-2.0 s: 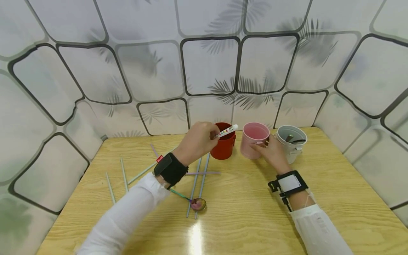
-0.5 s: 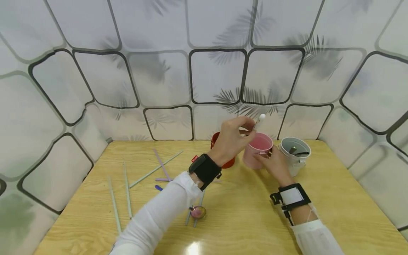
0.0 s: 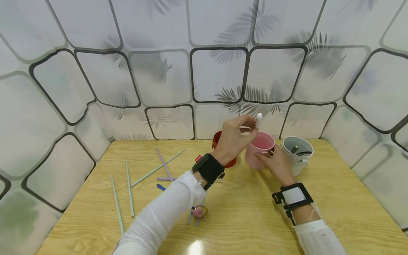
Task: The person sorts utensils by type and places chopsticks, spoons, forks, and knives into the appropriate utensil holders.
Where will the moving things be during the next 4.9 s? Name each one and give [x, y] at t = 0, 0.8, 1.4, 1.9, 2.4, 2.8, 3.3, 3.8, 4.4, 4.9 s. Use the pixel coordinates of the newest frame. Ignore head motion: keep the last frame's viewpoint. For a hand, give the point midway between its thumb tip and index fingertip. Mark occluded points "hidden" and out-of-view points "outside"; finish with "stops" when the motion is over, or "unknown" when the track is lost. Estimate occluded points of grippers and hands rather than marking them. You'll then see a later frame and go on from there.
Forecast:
white-handled utensil: [258, 122] [262, 130] [264, 137] [265, 140] [266, 140] [264, 142] [271, 145] [272, 142] stops
left hand: [257, 128] [262, 134] [265, 140] [264, 144] [265, 144] [263, 146] [262, 147] [257, 147] [228, 152] [201, 161]

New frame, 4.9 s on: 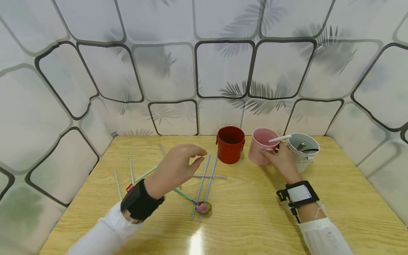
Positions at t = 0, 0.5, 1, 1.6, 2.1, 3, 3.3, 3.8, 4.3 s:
iridescent metal spoon: [188, 198] [188, 198] [188, 198] [189, 198] [188, 198] [189, 198] [189, 197] [190, 195] [190, 189]
left hand: [206, 158] [188, 172] [187, 188] [187, 196] [189, 199] [190, 199] [189, 199] [187, 196] [189, 190]

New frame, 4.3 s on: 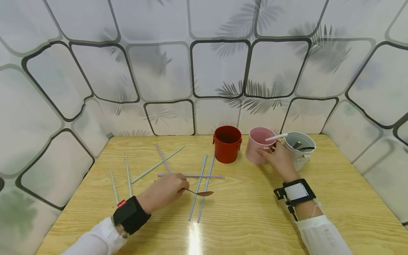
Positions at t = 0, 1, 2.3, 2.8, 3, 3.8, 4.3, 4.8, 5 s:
iridescent metal spoon: [187, 190] [226, 163] [266, 123] [266, 125] [268, 131] [269, 143] stops
left hand: [186, 190] [222, 164] [269, 124] [271, 125] [272, 132] [268, 145] [267, 146] stops

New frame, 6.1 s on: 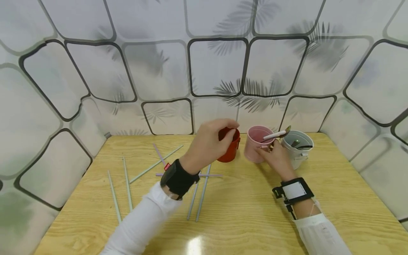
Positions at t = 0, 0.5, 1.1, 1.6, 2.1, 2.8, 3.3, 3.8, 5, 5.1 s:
left hand: [237, 129] [201, 129] [173, 121] [168, 120] [167, 121] [175, 125] [179, 127] [176, 129] [117, 162] [115, 169]
right hand: [261, 144] [261, 143] [262, 148] [259, 143] [242, 133] [230, 139] stops

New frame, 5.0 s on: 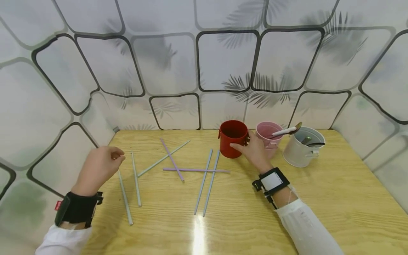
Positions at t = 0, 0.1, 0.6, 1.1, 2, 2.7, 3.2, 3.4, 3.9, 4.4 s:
pale green chopstick: [125, 196] [125, 196] [125, 196] [125, 195] [115, 196] [113, 197] [110, 195] [109, 190] [112, 170] [124, 146]
left hand: [126, 157] [124, 163] [120, 181] [121, 185] [117, 182] [116, 183] [116, 180] [116, 175] [116, 158] [125, 137]

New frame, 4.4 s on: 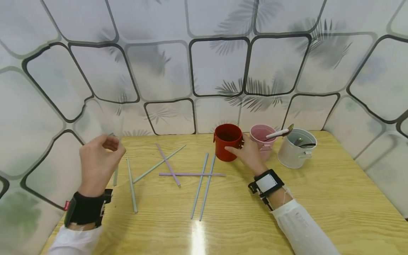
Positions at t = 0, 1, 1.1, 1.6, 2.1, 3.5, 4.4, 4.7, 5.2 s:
pale green chopstick: [119, 152] [179, 115] [183, 114] [210, 113] [225, 129] [229, 139] stops
left hand: [120, 143] [179, 114] [183, 113] [209, 112] [224, 126] [230, 140] [222, 142] [211, 140] [179, 141]

